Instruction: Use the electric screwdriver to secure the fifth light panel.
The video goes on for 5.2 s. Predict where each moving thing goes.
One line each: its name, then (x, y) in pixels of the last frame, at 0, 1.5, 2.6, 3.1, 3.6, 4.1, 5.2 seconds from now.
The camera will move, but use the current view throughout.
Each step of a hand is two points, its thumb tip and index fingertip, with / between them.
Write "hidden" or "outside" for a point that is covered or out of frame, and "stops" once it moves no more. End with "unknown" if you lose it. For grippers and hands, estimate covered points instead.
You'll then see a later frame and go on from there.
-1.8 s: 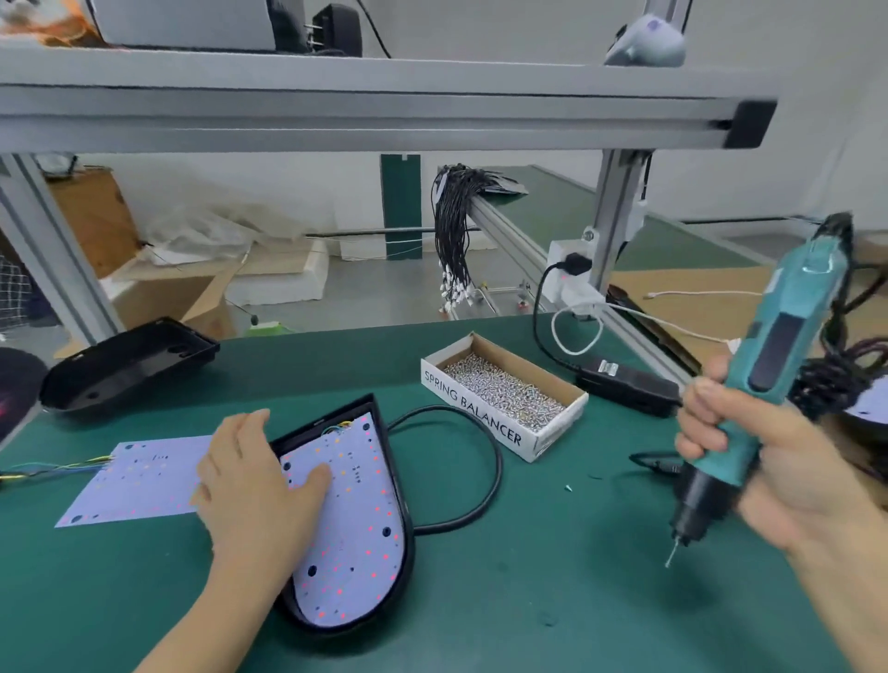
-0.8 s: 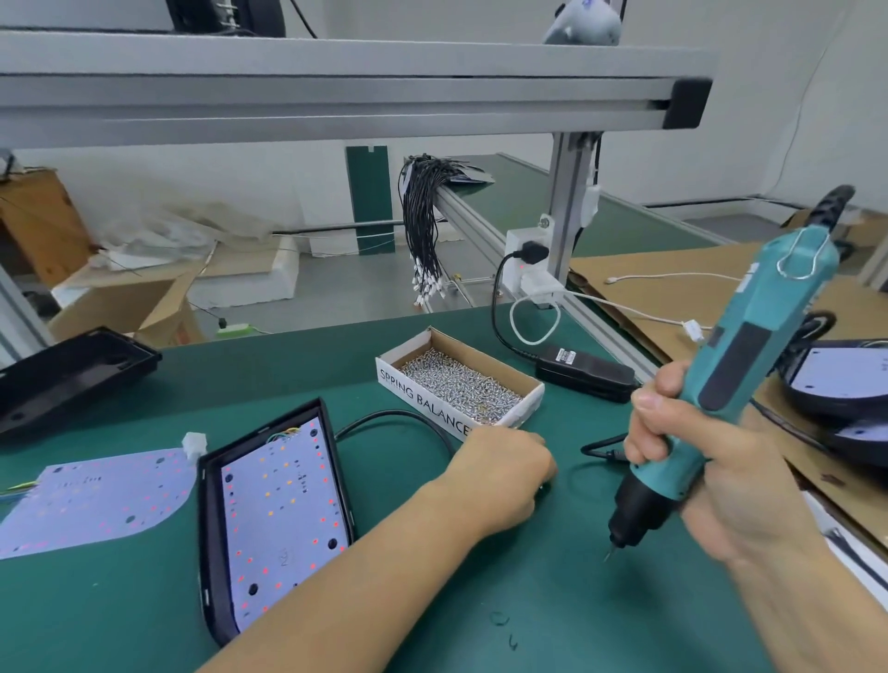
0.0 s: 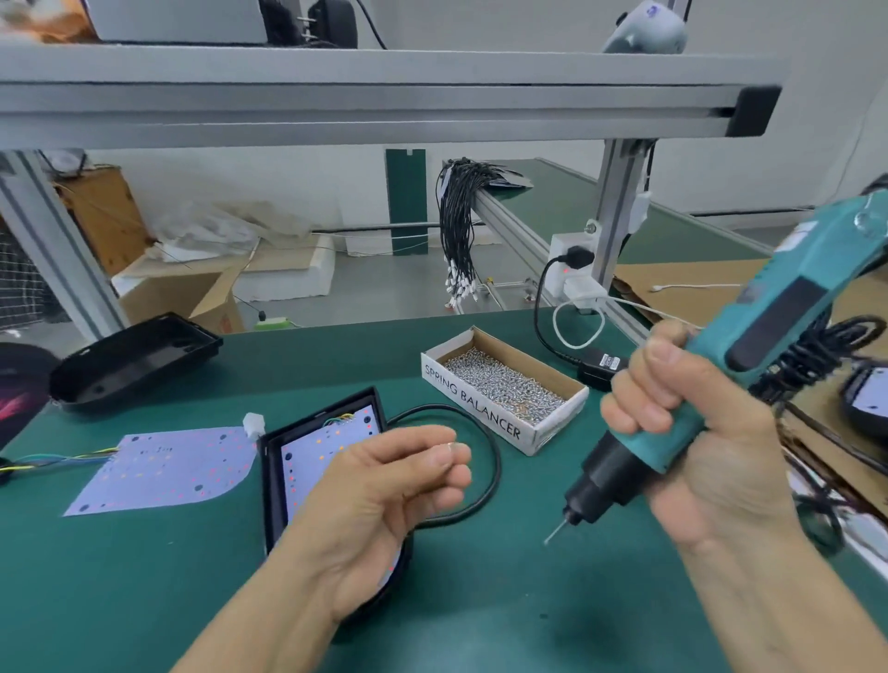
teal electric screwdriver: (728, 354) (525, 378) (537, 392) (523, 418) (491, 415) (460, 415) (661, 355)
black lamp with fitted LED panel: (322, 479) (322, 479) (322, 479) (345, 502) (368, 496) (371, 493) (349, 510)
small silver screw: hidden (330, 500) (340, 471) (353, 543) (355, 556) stops
left hand: (450, 471)/(460, 449) (344, 526)/(333, 498) (343, 486)/(338, 462) (316, 517)/(260, 529) (366, 510)/(326, 495) (366, 506)/(323, 493) (295, 449)/(253, 458)
right hand: (653, 354)/(680, 353) (447, 339)/(487, 384) (472, 351)/(497, 387) (451, 398)/(486, 430) (415, 418)/(446, 441) (364, 444)/(398, 448) (740, 266)/(667, 318)

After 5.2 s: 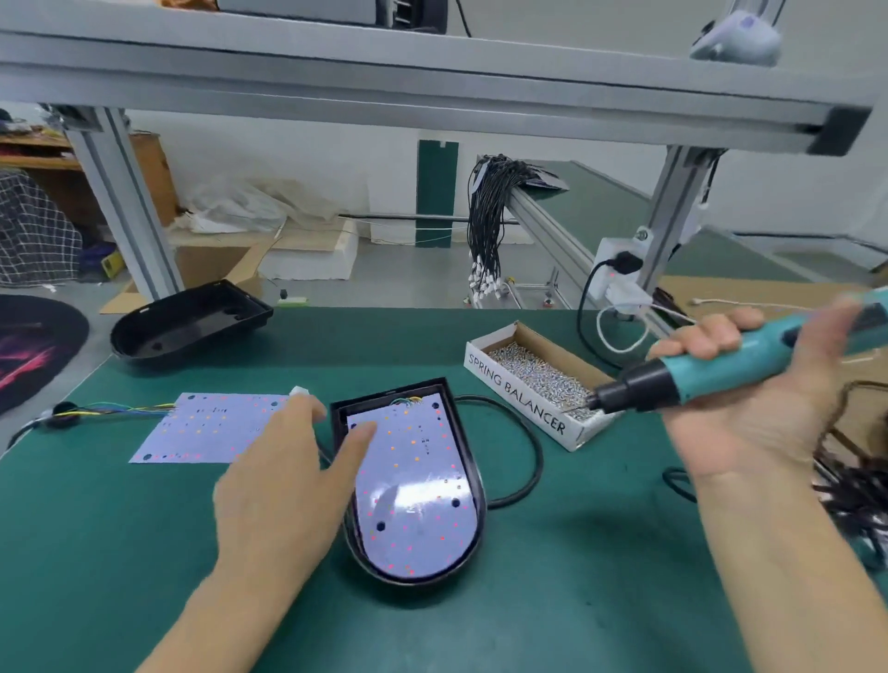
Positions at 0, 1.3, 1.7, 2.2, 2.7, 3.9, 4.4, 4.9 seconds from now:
teal electric screwdriver: (742, 361) (626, 335) (575, 317) (539, 307) (529, 309) (846, 360) (797, 346) (747, 332)
black lamp with fitted LED panel: (411, 483) (404, 485) (405, 485) (427, 483) (426, 484) (384, 448) stops
left hand: (364, 419)/(322, 425) (387, 425)/(401, 426) (369, 420)/(370, 407) (409, 462)/(339, 393) (408, 466)/(382, 421) (553, 390)/(562, 394) (557, 389)/(562, 398) (474, 357)/(476, 373)
right hand: (840, 281)/(754, 325) (543, 311)/(574, 342) (485, 304)/(516, 326) (459, 322)/(486, 336) (448, 329)/(482, 341) outside/(838, 330) unknown

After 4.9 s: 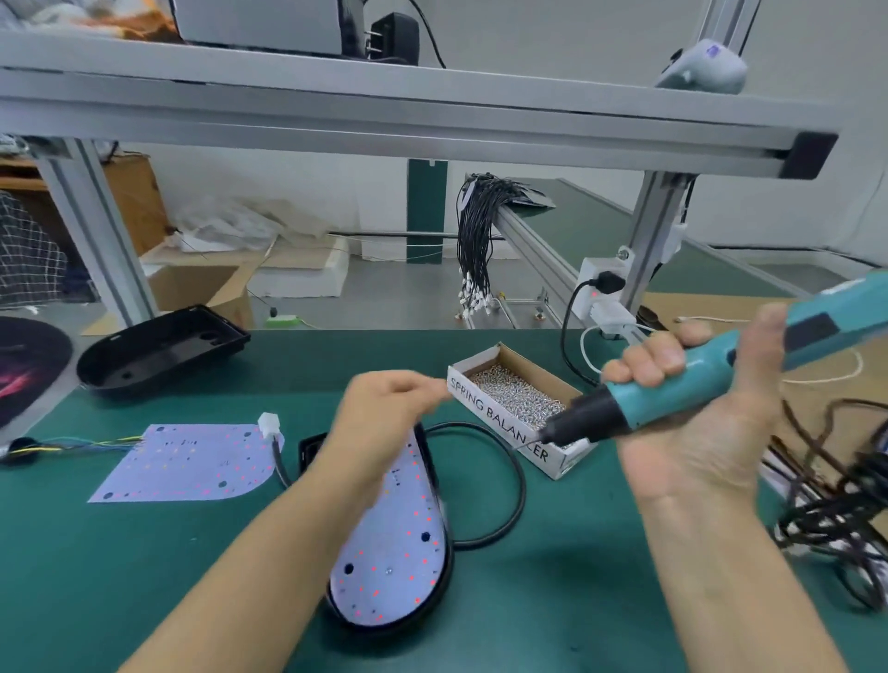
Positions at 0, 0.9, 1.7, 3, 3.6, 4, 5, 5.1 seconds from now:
teal electric screwdriver: (721, 366) (467, 369) (459, 358) (592, 429) (540, 479) (518, 474) (547, 496) (547, 496)
black lamp with fitted LED panel: (386, 534) (371, 526) (394, 520) (363, 510) (308, 410) (323, 412) (687, 378) (757, 357)
left hand: (451, 386)/(452, 403) (321, 489)/(326, 485) (368, 494)/(354, 487) (329, 474)/(331, 466) (277, 380)/(289, 349) (257, 349)/(306, 323) (775, 479)/(718, 489) (842, 500)/(773, 570)
right hand: (784, 325)/(691, 340) (427, 341)/(426, 362) (412, 336)/(419, 362) (559, 388)/(564, 420) (510, 482)/(536, 484) (467, 465)/(533, 380) (707, 402)/(707, 370) (779, 385)/(787, 356)

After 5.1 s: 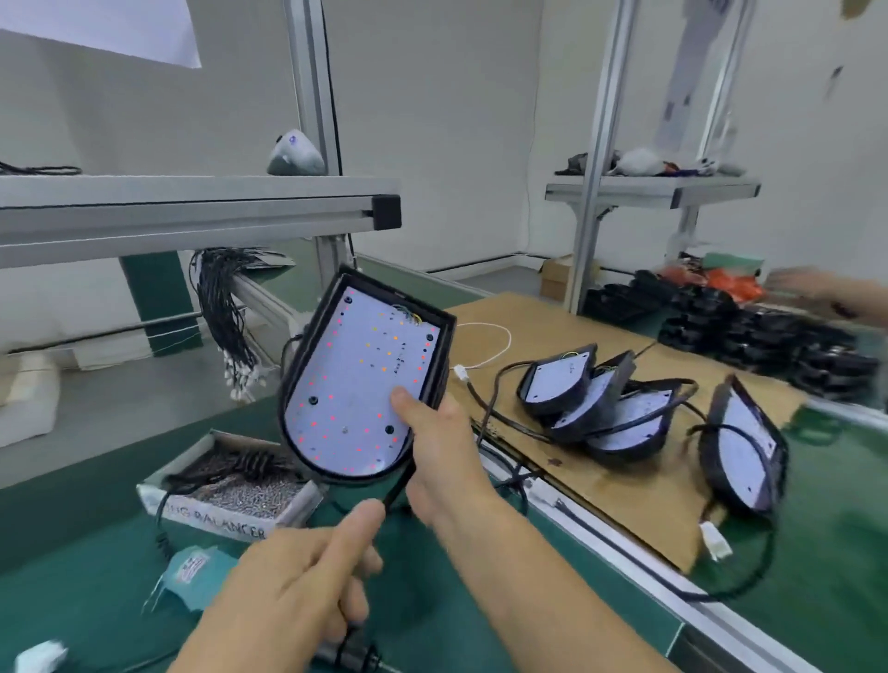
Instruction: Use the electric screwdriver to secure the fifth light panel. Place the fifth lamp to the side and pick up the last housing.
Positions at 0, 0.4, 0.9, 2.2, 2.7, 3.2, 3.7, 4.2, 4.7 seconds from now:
black lamp with fitted LED panel: (366, 377) (539, 320) (720, 380) (726, 393) hidden hidden hidden hidden hidden
left hand: (384, 480)/(388, 552) (440, 377)/(432, 356) (626, 385)/(610, 318) (579, 429)/(583, 392) (333, 523)/(336, 465) (122, 621)/(102, 553) outside outside unknown
right hand: (388, 393)/(383, 370) (563, 336)/(569, 314) (753, 393)/(829, 358) (605, 374)/(594, 363) (336, 458)/(335, 428) (115, 574)/(131, 511) outside outside outside

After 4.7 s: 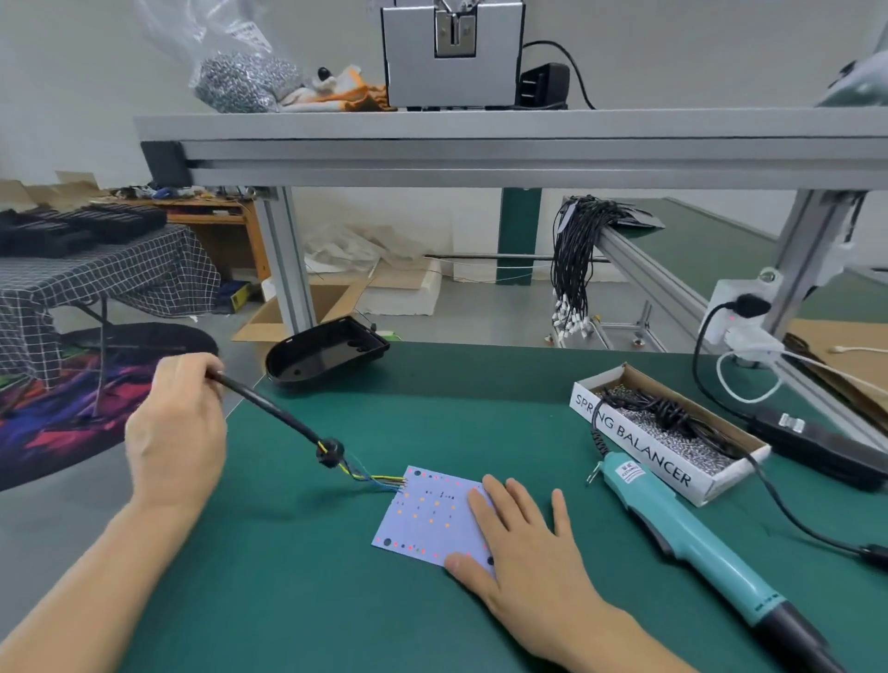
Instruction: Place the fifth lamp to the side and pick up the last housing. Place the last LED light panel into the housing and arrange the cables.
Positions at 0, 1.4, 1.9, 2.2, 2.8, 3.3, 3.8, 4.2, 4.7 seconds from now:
loose LED panel with cable: (441, 519) (463, 493) (464, 496) (471, 503) (491, 516) (481, 510) (509, 548) (505, 518) (519, 536)
empty black lamp housing: (326, 351) (327, 347) (377, 427) (385, 444) (433, 430) (429, 416) (511, 437) (441, 437) (473, 463)
left hand: (197, 386)/(212, 371) (312, 397)/(310, 355) (409, 440)/(386, 443) (381, 420)/(355, 431) (401, 435)/(412, 401) (407, 429)/(406, 367) (489, 448)/(513, 388) (414, 446)/(397, 381) (444, 469)/(436, 406)
right hand: (449, 549)/(469, 481) (582, 377)/(559, 381) (600, 360)/(582, 350) (597, 375)/(579, 364) (598, 446)/(589, 447) (592, 437)/(586, 462) (540, 384)/(537, 380) (568, 503)/(558, 492) (496, 441)/(499, 403)

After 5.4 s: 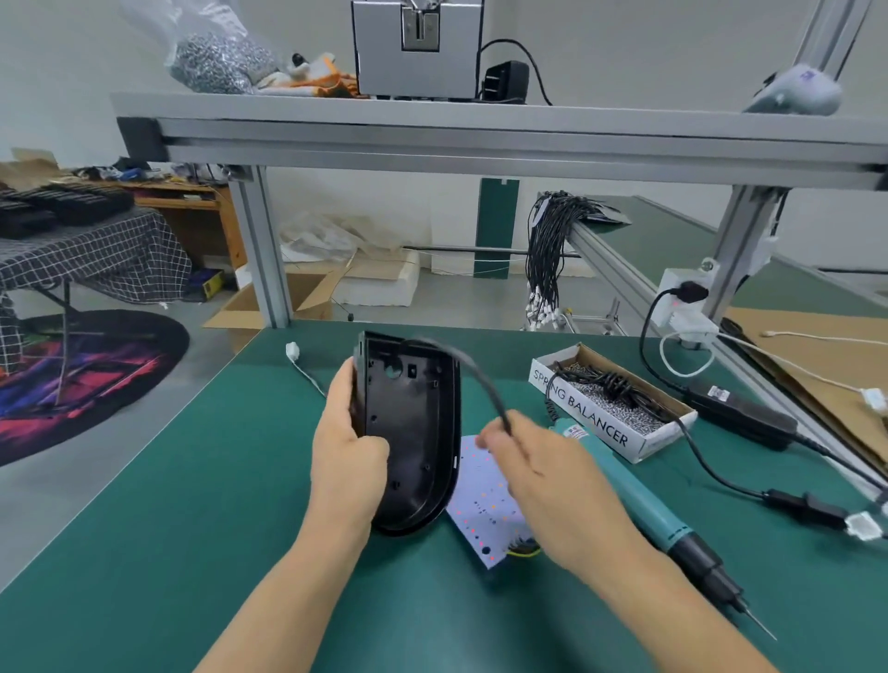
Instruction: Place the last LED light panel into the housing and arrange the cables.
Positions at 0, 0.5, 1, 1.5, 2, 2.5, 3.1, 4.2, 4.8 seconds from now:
loose LED panel with cable: (486, 500) (486, 497) (486, 440) (485, 390) (485, 345) (519, 354) (495, 416) (555, 512) (497, 524)
empty black lamp housing: (408, 433) (424, 430) (423, 423) (423, 440) (426, 451) (442, 449) (429, 458) (447, 481) (419, 466)
left hand: (372, 458)/(373, 352) (408, 462)/(410, 348) (403, 383)/(403, 341) (408, 429)/(425, 362) (406, 438)/(415, 376) (433, 435)/(443, 379) (398, 456)/(404, 403) (442, 452)/(459, 413) (448, 445)/(452, 410)
right hand: (484, 429)/(483, 455) (403, 406)/(447, 368) (420, 361)/(422, 338) (421, 359)/(424, 364) (417, 360)/(422, 361) (452, 404)/(443, 394) (469, 504)/(480, 339) (466, 383)/(463, 422) (490, 376)/(492, 387)

